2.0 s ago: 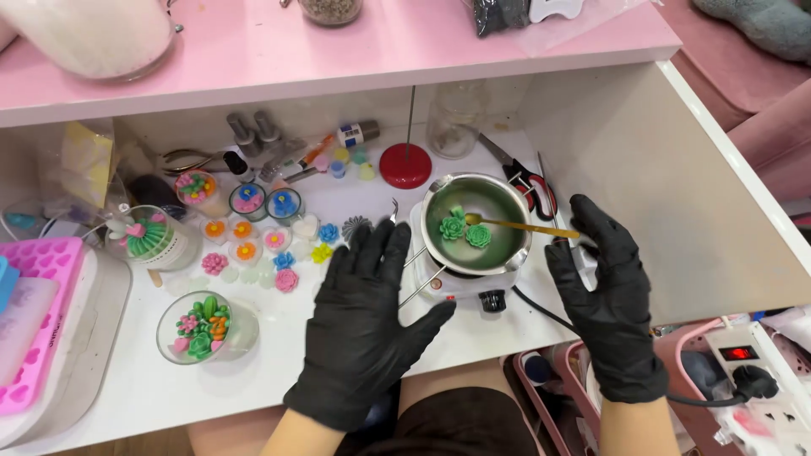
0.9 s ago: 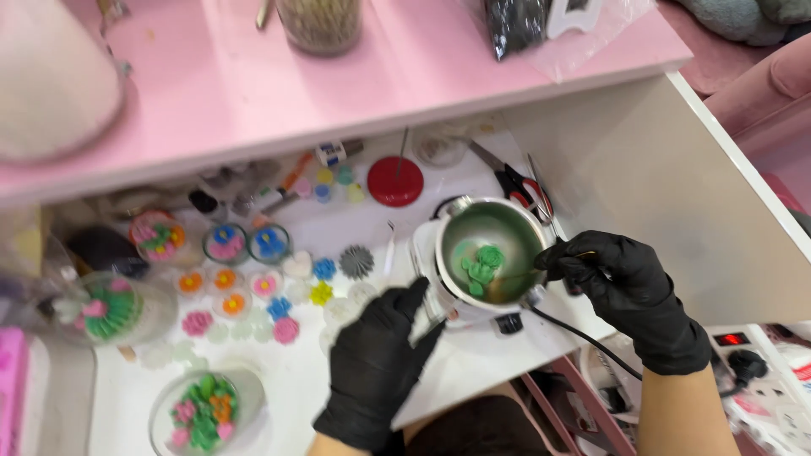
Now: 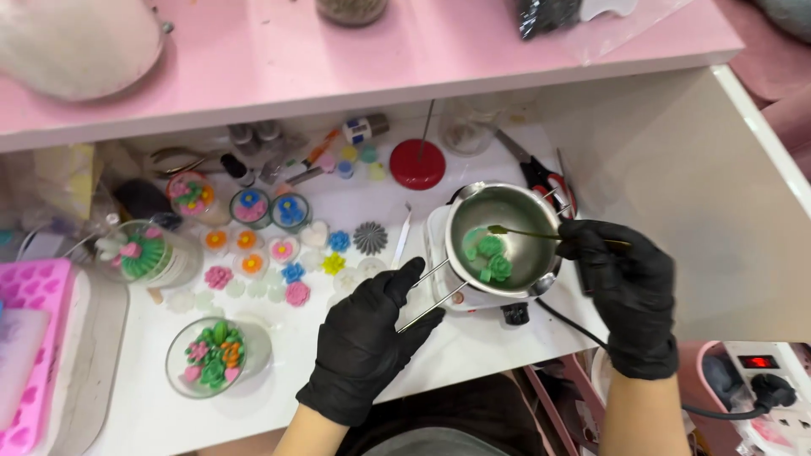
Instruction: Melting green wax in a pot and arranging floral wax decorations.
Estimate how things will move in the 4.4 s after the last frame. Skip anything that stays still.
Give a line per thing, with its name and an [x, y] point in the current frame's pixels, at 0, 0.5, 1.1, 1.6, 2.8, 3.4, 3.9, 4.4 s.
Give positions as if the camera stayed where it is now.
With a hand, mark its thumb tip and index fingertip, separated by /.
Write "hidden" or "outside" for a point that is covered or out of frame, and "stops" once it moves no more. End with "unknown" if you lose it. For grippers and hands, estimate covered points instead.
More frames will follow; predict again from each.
steel melting pot with wire handle: [504, 241] [511, 240] [503, 231] [501, 230] stops
long gold stirring spoon: [551, 237] [572, 251] [566, 245] [580, 270] [551, 251] [534, 258] [535, 252] [549, 242]
green wax rosette: [499, 267] [511, 255] [504, 237] [501, 249] [502, 228] [498, 218] [488, 220] [483, 212]
green wax succulent: [489, 247] [491, 236] [477, 230] [479, 230] [479, 200] [467, 212] [464, 218] [462, 218]
left hand: [431, 318]/[419, 260] [435, 317]/[416, 265] [438, 308]/[426, 252] stops
right hand: [576, 244]/[572, 231] [583, 254]/[585, 243] [573, 245]/[573, 238] [574, 268]/[577, 260] [543, 255]/[548, 249] [558, 262]/[552, 258] [563, 255]/[561, 252] [574, 244]/[571, 238]

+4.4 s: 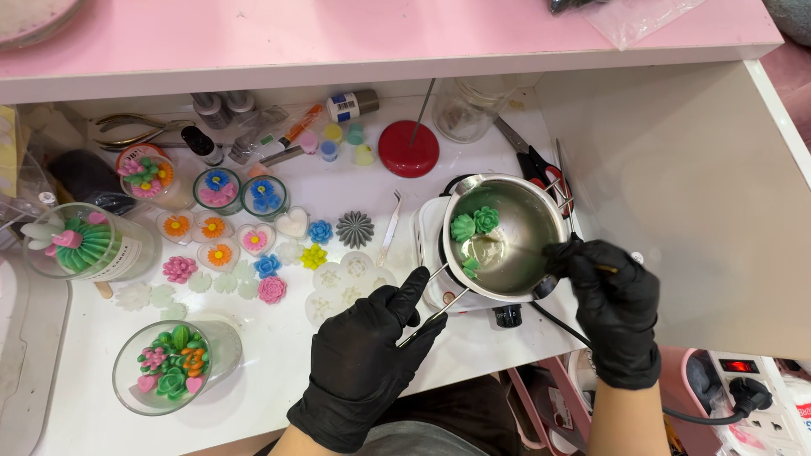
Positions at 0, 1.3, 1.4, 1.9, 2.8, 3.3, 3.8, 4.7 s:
long gold stirring spoon: [558, 257] [544, 274] [576, 265] [532, 243] [532, 233] [548, 254] [589, 236] [506, 269]
white flower-shaped silicone mold: [346, 286] [346, 286] [346, 286] [346, 286] [346, 286] [346, 286] [346, 286] [364, 295]
green wax rosette: [485, 219] [502, 249] [503, 245] [487, 225] [481, 245] [501, 242] [479, 233] [457, 240]
green wax succulent: [463, 227] [484, 274] [492, 274] [484, 259] [489, 272] [503, 277] [497, 249] [467, 265]
left hand: [435, 324]/[426, 271] [436, 327]/[429, 269] [436, 327]/[428, 270] [438, 325]/[427, 272] [437, 327]/[428, 272] [437, 328]/[429, 268] [435, 329]/[428, 267] [361, 293]/[354, 266]
right hand: [583, 259]/[580, 252] [560, 278]/[558, 270] [573, 266]/[571, 262] [563, 243]/[559, 235] [563, 228]/[556, 223] [574, 243]/[562, 241] [620, 236]/[611, 236] unknown

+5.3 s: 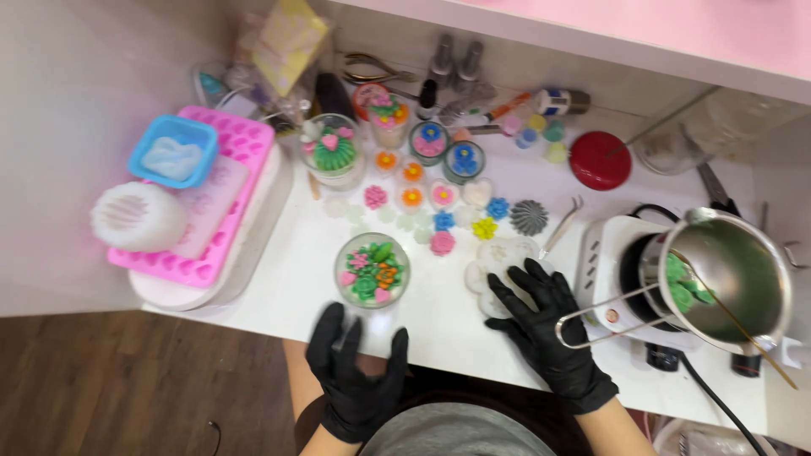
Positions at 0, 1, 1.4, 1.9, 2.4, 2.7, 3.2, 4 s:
glass candle with succulents and pink hearts: [373, 270] [375, 290] [370, 290] [371, 290] [394, 240] [492, 159] [523, 154] [509, 151]
white flower-shaped silicone mold: [503, 275] [481, 293] stops
left hand: [406, 334]/[371, 312] [405, 300]/[348, 255] [402, 297]/[343, 261] [397, 293]/[344, 260] [433, 272]/[373, 198] [515, 210]/[475, 128] [518, 201]/[512, 119] [432, 218]/[429, 183]
right hand: [490, 326]/[492, 278] [487, 336]/[490, 290] [413, 317]/[399, 287] [410, 318]/[393, 291] [453, 343]/[446, 328] [442, 349]/[437, 338] [443, 354]/[440, 347] [465, 319]/[460, 298]

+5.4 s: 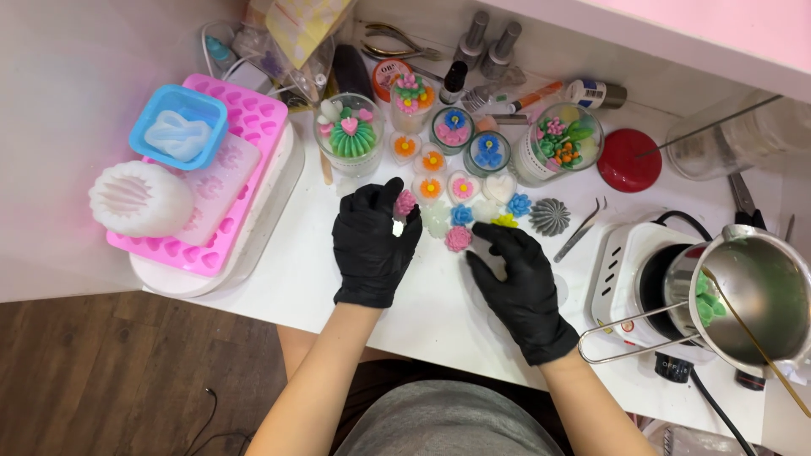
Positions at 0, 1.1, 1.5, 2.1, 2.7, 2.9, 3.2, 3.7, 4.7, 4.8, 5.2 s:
pink spiky wax flower: [404, 203] [329, 276] hidden hidden [315, 269] stops
pink wax rose: [457, 238] [342, 277] stops
translucent white wax flower: [346, 192] [346, 192] [358, 193] [367, 215] hidden hidden hidden hidden hidden hidden hidden
left hand: [410, 216]/[399, 182] [348, 276]/[327, 240] [374, 203]/[354, 177] [385, 229]/[366, 197] [392, 233]/[381, 208] [399, 248]/[389, 226] [392, 240]/[382, 214] [393, 241]/[391, 212] [395, 235]/[399, 206] [392, 235]/[397, 208] [396, 235]/[400, 197]
right hand: [468, 258]/[475, 226] [370, 288]/[369, 243] [440, 266]/[442, 241] [461, 258]/[456, 233] [464, 248]/[465, 228] [445, 246]/[454, 221] [440, 244]/[454, 225] [444, 233]/[450, 207] [421, 232]/[431, 208] [414, 230]/[421, 207] [412, 233]/[419, 206]

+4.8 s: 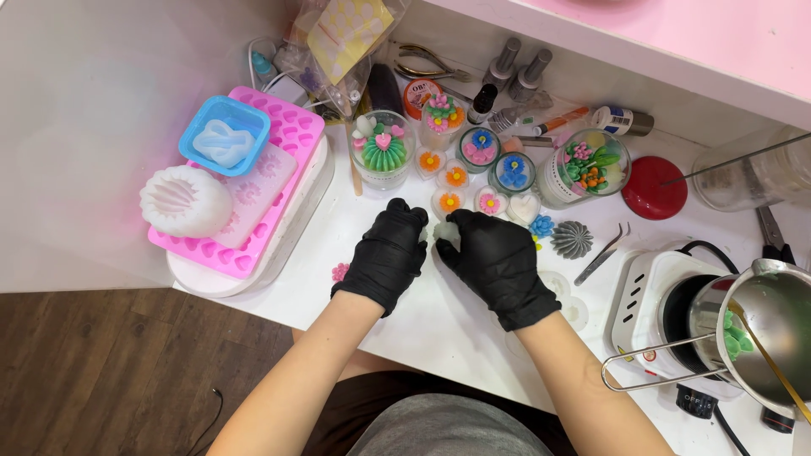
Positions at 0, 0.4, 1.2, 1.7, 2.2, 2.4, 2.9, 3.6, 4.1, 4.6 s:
blue wax succulent: [492, 235] [492, 235] [492, 235] [492, 235] [492, 235] [492, 235] [491, 239] [421, 239] [373, 239] hidden
blue wax succulent: [541, 225] [541, 225] [541, 225] [541, 225] [541, 225] [541, 225] [541, 225] [543, 232] [437, 248] [356, 225]
yellow wax flower: [534, 245] [534, 245] [534, 245] [534, 245] [529, 251] [534, 250] [528, 253] [520, 257] stops
left hand: [416, 246]/[423, 220] [420, 247]/[426, 210] [433, 241]/[435, 199] [457, 252]/[464, 213] [412, 247]/[419, 227] [410, 255]/[417, 234] [417, 259]/[421, 238] [480, 259]/[489, 238] [386, 250]/[376, 228] [360, 251]/[346, 216]
right hand: [440, 243]/[449, 221] [436, 246]/[445, 220] [448, 255]/[451, 223] [512, 260]/[524, 235] [506, 251]/[521, 237] [504, 250]/[522, 233] [468, 242]/[482, 216] [538, 237]/[543, 224] [442, 255]/[448, 232] [376, 252]/[376, 224]

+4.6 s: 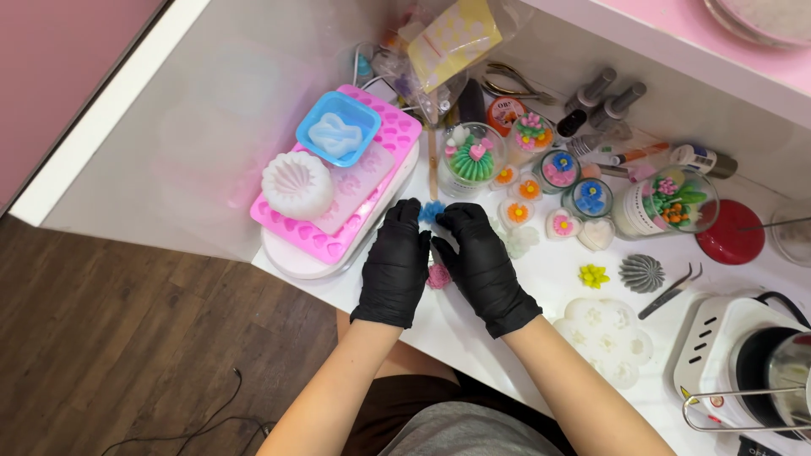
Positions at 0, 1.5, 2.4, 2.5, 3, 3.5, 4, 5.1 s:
steel melting pot with wire handle: [793, 380] [793, 380] [793, 380] [793, 380] [810, 410] outside outside outside
pink wax rose: [437, 275] hidden [467, 262] [469, 264] [459, 262] stops
green wax succulent: [791, 405] [791, 405] [791, 405] [791, 405] [791, 405] [791, 405] [791, 405] [793, 429]
left hand: [419, 240]/[413, 205] [425, 288]/[433, 265] [439, 268]/[448, 236] [440, 270]/[450, 236] [526, 326]/[539, 306] outside [694, 443]/[686, 417] [697, 428]/[689, 405]
right hand: [435, 244]/[441, 216] [567, 275]/[605, 251] [459, 276]/[466, 244] [463, 280]/[473, 247] [574, 443]/[598, 437] outside outside outside

